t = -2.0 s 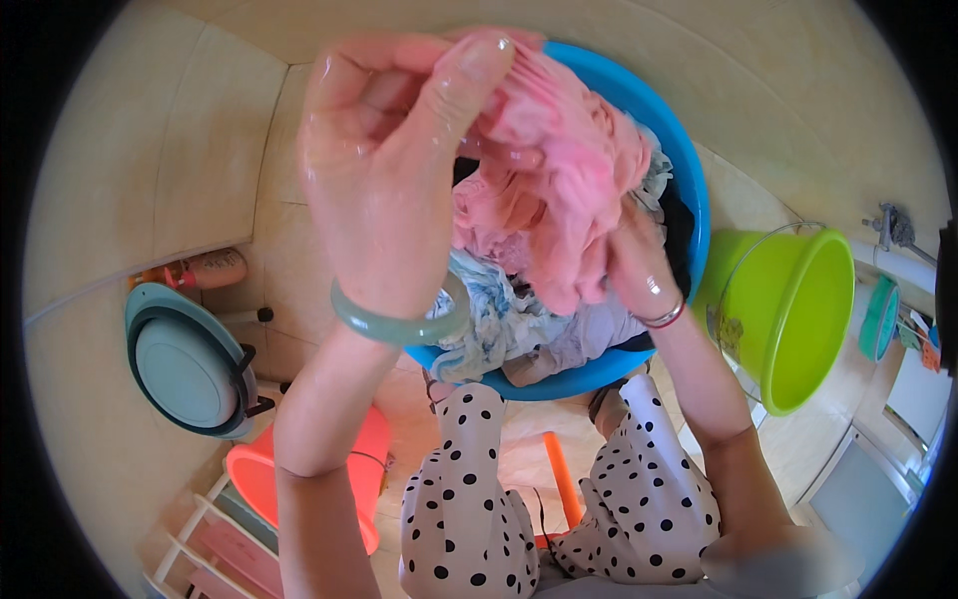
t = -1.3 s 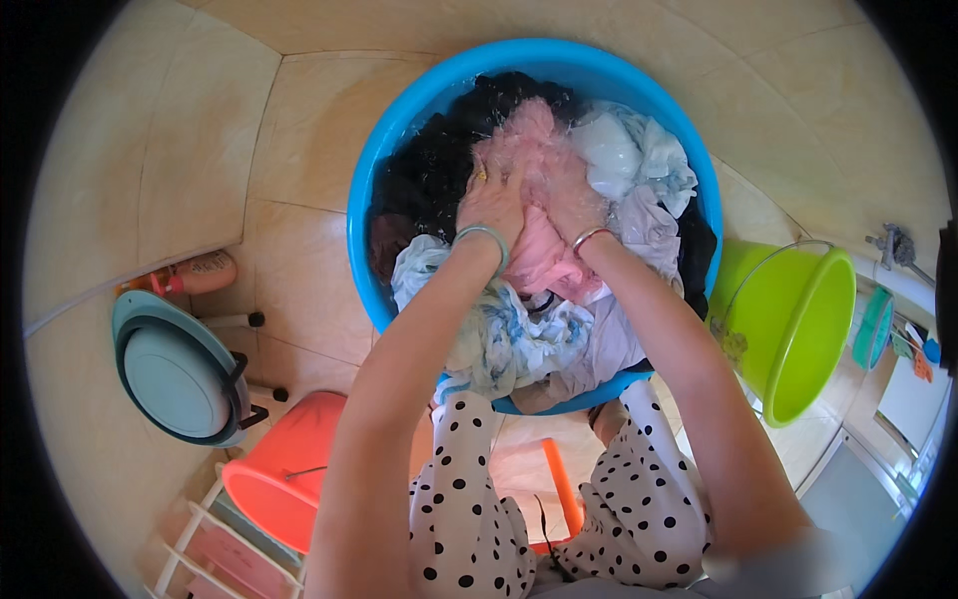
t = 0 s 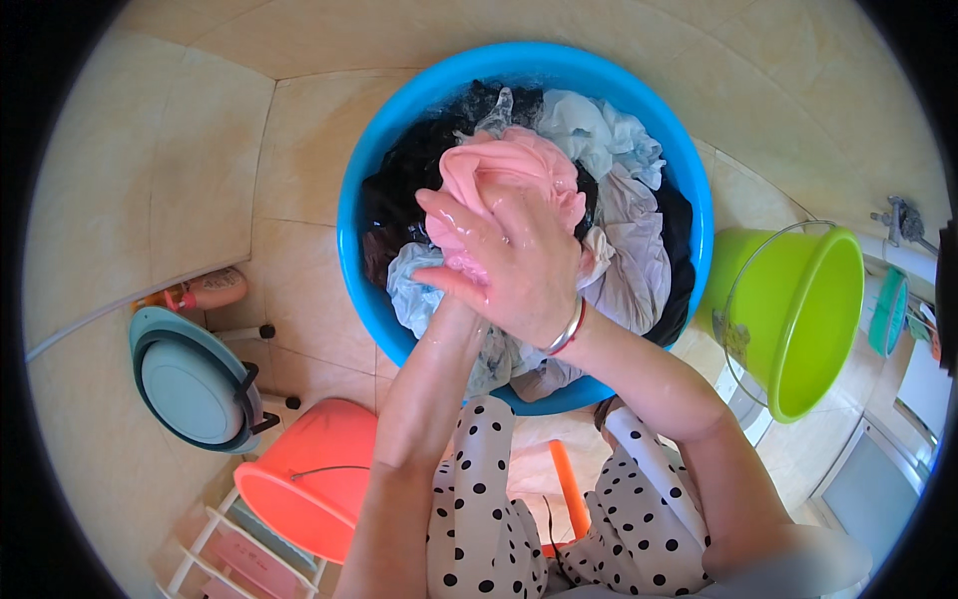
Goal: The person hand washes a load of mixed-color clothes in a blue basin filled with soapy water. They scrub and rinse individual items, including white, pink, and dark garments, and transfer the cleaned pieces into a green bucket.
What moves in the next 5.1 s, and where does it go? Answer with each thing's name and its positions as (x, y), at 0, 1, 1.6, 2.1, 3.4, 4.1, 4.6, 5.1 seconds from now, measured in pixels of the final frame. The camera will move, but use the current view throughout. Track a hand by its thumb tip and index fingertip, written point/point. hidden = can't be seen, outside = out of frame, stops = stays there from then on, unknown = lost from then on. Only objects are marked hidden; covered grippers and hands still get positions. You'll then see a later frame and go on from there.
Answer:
pink garment: (501, 183) (531, 193) (479, 188) (478, 186) (478, 189) (506, 197) (517, 200) (482, 206)
left hand: (470, 155)/(510, 137) (496, 152)/(488, 147) (435, 155)/(490, 144) (450, 152)/(478, 146) (460, 153)/(493, 138) (441, 160)/(452, 146) (491, 185)/(459, 143) (459, 180)/(481, 168)
right hand: (440, 275)/(439, 209) (533, 162)/(539, 157) (419, 306)/(419, 270) (481, 170)/(484, 161) (425, 303)/(428, 285) (550, 134)/(558, 136) (526, 167)/(526, 163) (449, 327)/(442, 310)

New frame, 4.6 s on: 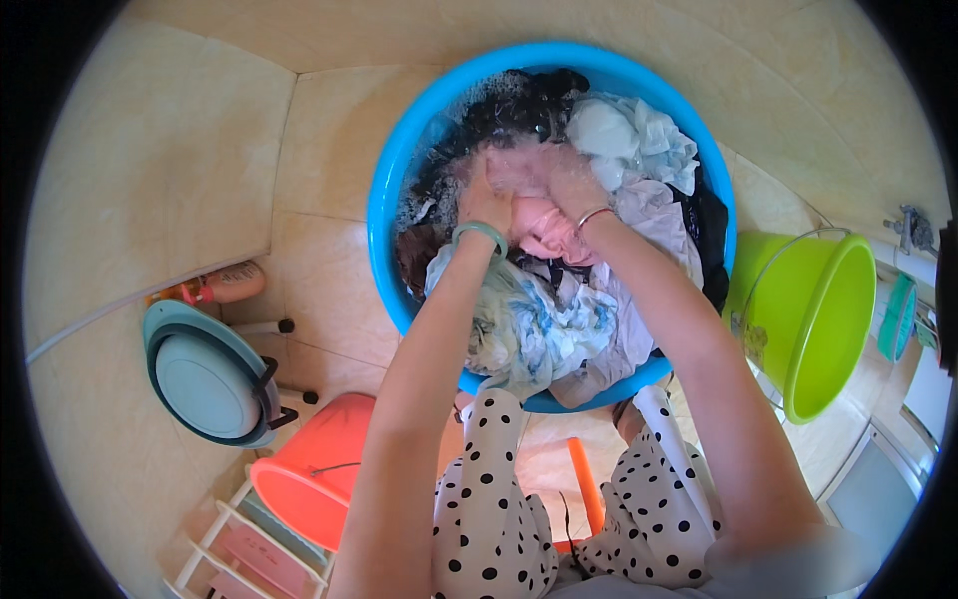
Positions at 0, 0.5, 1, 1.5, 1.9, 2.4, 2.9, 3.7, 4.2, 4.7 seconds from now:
pink garment: (536, 202) (511, 212) (503, 185) (535, 192) (528, 198) (508, 215) (506, 197) (611, 226) (551, 202) (585, 231)
left hand: (510, 188)/(478, 145) (487, 185)/(507, 172) (500, 171)/(520, 157) (486, 178)/(450, 155) (505, 188)/(477, 157) (475, 176)/(511, 164) (513, 176)/(531, 157) (538, 199)/(535, 182) (385, 157)/(398, 147) (568, 301)/(539, 223)
right hand: (544, 169)/(544, 166) (480, 331)/(475, 315) (470, 234)/(483, 215) (573, 155)/(584, 138) (543, 179)/(539, 174) (471, 329)/(467, 315) (504, 232)/(505, 216) (675, 213)/(639, 161) (731, 184)/(724, 158) (639, 267)/(616, 161)

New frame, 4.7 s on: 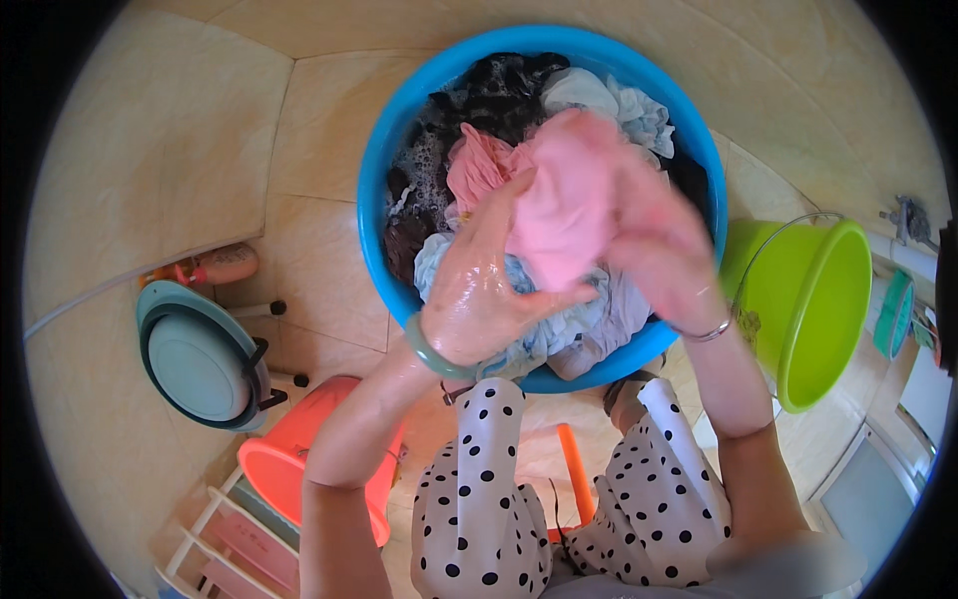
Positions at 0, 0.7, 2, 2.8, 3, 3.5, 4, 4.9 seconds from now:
pink garment: (569, 195) (398, 221) (528, 222) (522, 205) (520, 199) (588, 68) (524, 192) (536, 197)
left hand: (554, 268)/(524, 190) (261, 282)/(273, 247) (432, 326)/(451, 302) (479, 264)/(475, 220) (508, 223)/(493, 179) (405, 23)/(433, 6) (516, 221)/(518, 193) (514, 172)/(510, 160)
right hand: (623, 229)/(599, 126) (543, 214)/(544, 209) (679, 227)/(678, 201) (638, 221)/(640, 168) (560, 202)/(553, 169) unknown

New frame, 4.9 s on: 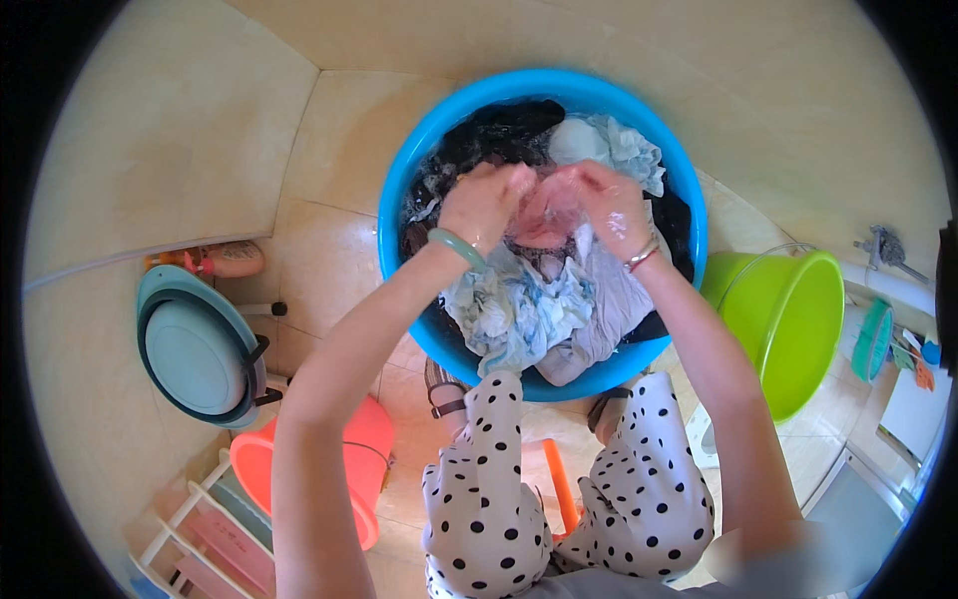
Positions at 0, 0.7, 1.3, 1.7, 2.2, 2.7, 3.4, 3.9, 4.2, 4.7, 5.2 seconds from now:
pink garment: (545, 210) (701, 90) (596, 90) (584, 164) (563, 214) (612, 224) (598, 165) (591, 242) (594, 263) (579, 254) (600, 257)

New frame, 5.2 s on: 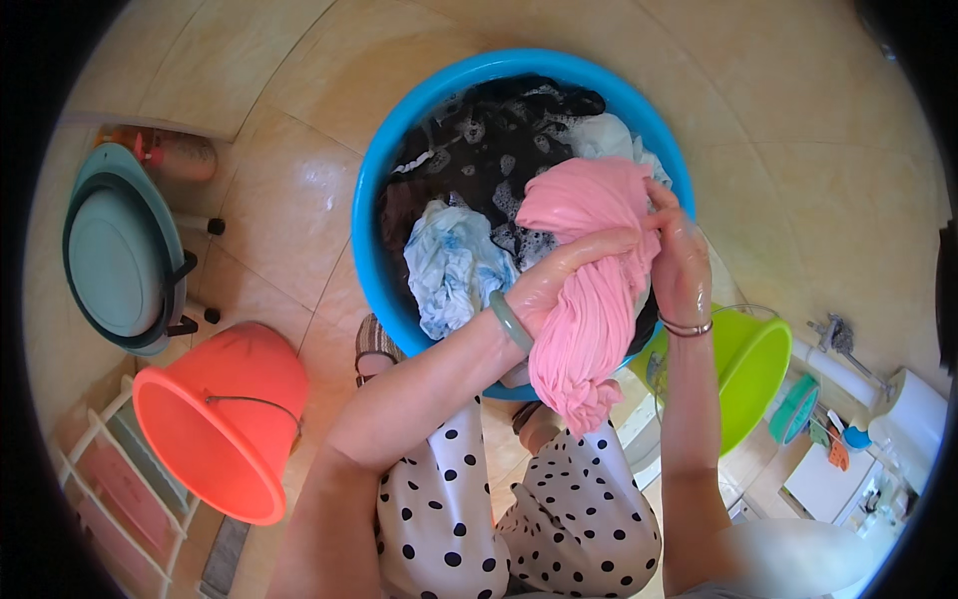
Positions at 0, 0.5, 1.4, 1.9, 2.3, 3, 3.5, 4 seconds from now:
pink garment: (596, 277) (611, 308) (580, 297) (579, 240) (687, 240) (744, 387) (736, 382) (736, 382)
white and blue patterned garment: (457, 270) (457, 270) (457, 270) (457, 270) (457, 270) (457, 270) (466, 285) (542, 207)
left hand: (613, 233)/(641, 233) (655, 259)/(675, 270) (624, 268)/(611, 235) (607, 220)/(549, 169) (749, 289)/(705, 183) (792, 446)/(803, 434) (487, 293)/(486, 274) (699, 166)/(690, 104)
right hand: (668, 226)/(636, 198) (704, 198)/(669, 189) (589, 187)/(575, 186) (618, 271)/(615, 213) (671, 328)/(694, 323) (722, 423)/(723, 418) (719, 371)/(725, 362) (551, 301)/(548, 230)

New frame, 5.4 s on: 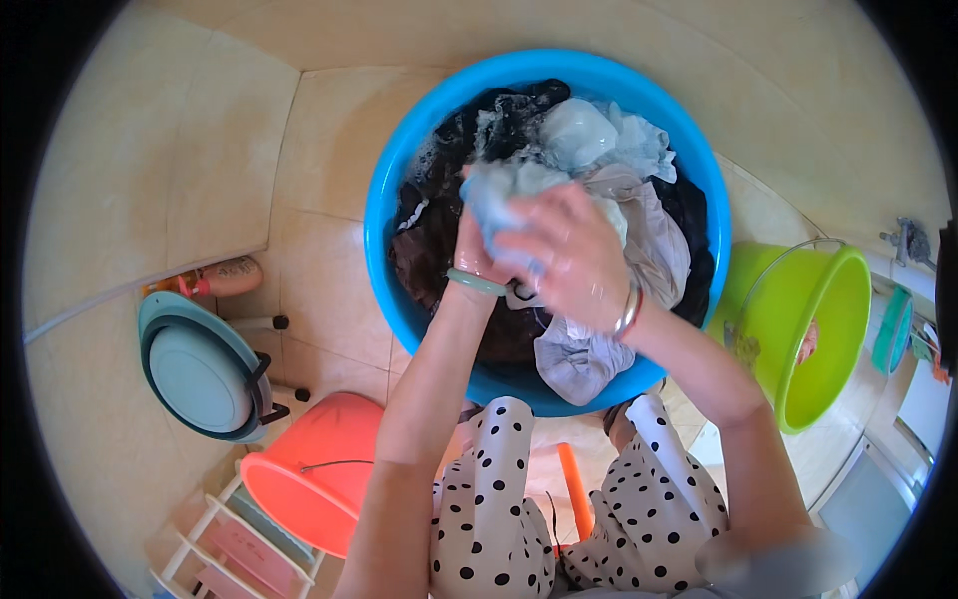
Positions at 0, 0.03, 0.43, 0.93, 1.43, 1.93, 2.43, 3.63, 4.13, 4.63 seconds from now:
white and blue patterned garment: (516, 210) (519, 216) (511, 245) (507, 225) (537, 201) (505, 258) (512, 234) (522, 213) (499, 237) (516, 205)
left hand: (478, 171)/(512, 165) (471, 168)/(507, 164) (498, 183)/(539, 190) (479, 196)/(484, 197) (504, 208)/(511, 173) (448, 186)/(475, 153) (469, 182)/(514, 174) (477, 179)/(508, 179) (454, 183)/(521, 186) (465, 189)/(475, 186)
right hand: (522, 260)/(517, 246) (517, 286)/(511, 275) (467, 332)/(476, 320) (559, 176)/(564, 175) (544, 194)/(551, 178) (484, 369)/(468, 355) (461, 309)/(480, 304) (518, 270)/(512, 262) (445, 329)/(462, 323) (571, 165)/(577, 160)

